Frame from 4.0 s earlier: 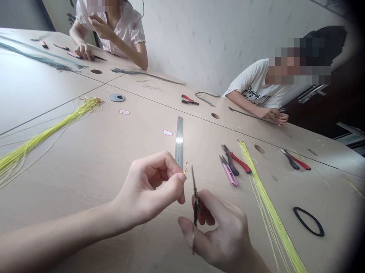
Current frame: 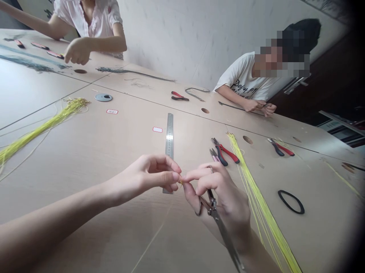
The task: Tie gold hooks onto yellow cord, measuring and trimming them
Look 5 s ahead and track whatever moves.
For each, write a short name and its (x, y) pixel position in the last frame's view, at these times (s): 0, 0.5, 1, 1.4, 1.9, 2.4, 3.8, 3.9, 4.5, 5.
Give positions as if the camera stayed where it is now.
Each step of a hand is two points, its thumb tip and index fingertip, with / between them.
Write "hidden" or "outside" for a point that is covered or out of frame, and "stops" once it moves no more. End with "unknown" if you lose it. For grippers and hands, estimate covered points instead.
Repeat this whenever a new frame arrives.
silver scissors: (214, 212) (210, 209) (219, 189) (194, 181) (190, 184) (191, 186) (192, 191) (196, 191) (193, 193) (193, 193)
yellow cord with gold hook: (180, 181) (181, 182) (183, 181) (177, 170) (176, 169) (175, 169) (176, 171) stops
left hand: (185, 179)/(182, 179) (183, 182)/(180, 188) (183, 177)/(182, 185) (179, 167)/(180, 171) (175, 168)/(177, 171) (176, 170)/(178, 174) (175, 172)/(177, 177) (176, 172)/(176, 176) (176, 173)/(178, 177) (177, 174)/(179, 178)
right hand: (190, 183)/(197, 199) (189, 181)/(197, 199) (190, 180)/(197, 184) (187, 186)/(190, 184) (185, 187)/(196, 198) (189, 186)/(200, 203) (188, 189)/(201, 211) (186, 191)/(202, 211) (179, 202)/(204, 213) (179, 198)/(205, 214)

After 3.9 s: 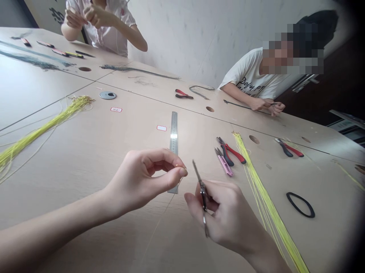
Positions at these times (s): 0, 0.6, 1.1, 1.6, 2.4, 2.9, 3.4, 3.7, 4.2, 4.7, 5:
silver scissors: (202, 191) (200, 194) (200, 193) (201, 193) (201, 195) (203, 195) (199, 195) (199, 194) (206, 159) (202, 161) (207, 159)
left hand: (182, 171)/(183, 176) (183, 172)/(185, 176) (183, 174)/(185, 178) (182, 174)/(186, 178) (183, 174)/(186, 178) (184, 173)/(186, 178) (183, 173)/(186, 179) (181, 173)/(185, 179) (182, 169)/(180, 176) (179, 164)/(180, 169) (179, 167)/(183, 172)
right hand: (192, 192)/(209, 212) (185, 202)/(211, 214) (184, 198)/(212, 215) (184, 198)/(211, 214) (186, 195)/(210, 214) (182, 208)/(211, 218) (178, 202)/(211, 216) (181, 194)/(208, 214) (206, 166)/(205, 170) (206, 167)/(201, 164) (189, 164)/(182, 168)

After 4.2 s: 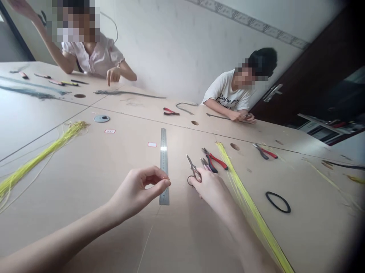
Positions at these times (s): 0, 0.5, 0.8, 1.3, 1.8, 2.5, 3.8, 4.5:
yellow cord with gold hook: (168, 183) (168, 179) (170, 180) (167, 183) (170, 182) (172, 185) (177, 193) (172, 188)
left hand: (169, 181)/(168, 188) (168, 177)/(170, 181) (168, 180)/(173, 184) (165, 181)/(167, 185) (170, 181)/(175, 180) (175, 183)/(172, 193) (178, 194)/(173, 206) (175, 189)/(171, 199)
right hand: (194, 176)/(194, 180) (194, 177)/(190, 175) (176, 176)/(171, 181) (170, 184)/(165, 185) (174, 180)/(171, 186) (177, 179)/(173, 186) (182, 191)/(181, 203) (178, 186)/(176, 193)

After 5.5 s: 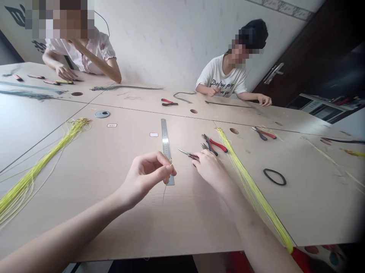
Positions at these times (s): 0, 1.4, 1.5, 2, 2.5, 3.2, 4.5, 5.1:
silver scissors: (192, 156) (175, 165) (176, 167) (192, 169) (184, 178) (179, 190) (178, 188) (181, 188)
yellow cord with gold hook: (171, 167) (137, 146) (136, 147) (160, 155) (164, 163) stops
left hand: (172, 166)/(169, 176) (138, 137)/(139, 143) (139, 138)/(139, 144) (161, 155)/(160, 164) (164, 165)/(162, 171) stops
right hand: (196, 159)/(193, 159) (162, 184)/(171, 184) (157, 190)/(168, 186) (174, 178)/(187, 185) (168, 197)/(178, 198) (165, 202)/(181, 204) (164, 197)/(182, 202) (166, 201)/(183, 203)

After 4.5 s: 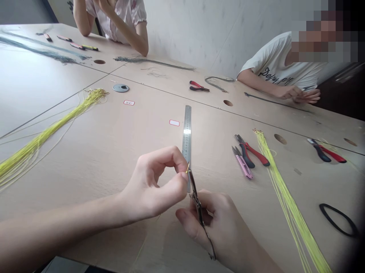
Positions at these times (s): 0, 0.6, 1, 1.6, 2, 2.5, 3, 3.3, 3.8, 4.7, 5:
right hand: (176, 210)/(201, 225) (178, 215)/(202, 227) (176, 214)/(201, 226) (174, 209)/(204, 226) (179, 214)/(203, 226) (179, 213)/(206, 228) (176, 205)/(207, 224) (179, 211)/(205, 226) (178, 209)/(207, 226) stops

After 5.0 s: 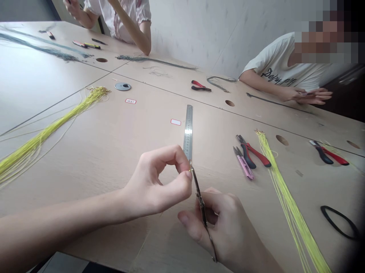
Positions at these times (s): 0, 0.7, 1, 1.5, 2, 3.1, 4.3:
silver scissors: (201, 202) (204, 203) (202, 202) (202, 202) (205, 201) (230, 168) (223, 159)
yellow cord with gold hook: (190, 169) (190, 169) (191, 170) (191, 170) (191, 169) (193, 167) (203, 180)
left hand: (187, 173)/(183, 181) (186, 173)/(182, 181) (187, 175)/(183, 183) (188, 176)/(184, 184) (186, 174)/(182, 182) (192, 170)/(189, 182) (205, 186)/(201, 197)
right hand: (178, 209)/(209, 227) (179, 208)/(208, 226) (179, 209)/(210, 226) (178, 210)/(210, 228) (179, 202)/(212, 222) (233, 176)/(231, 170) (209, 181)/(207, 193)

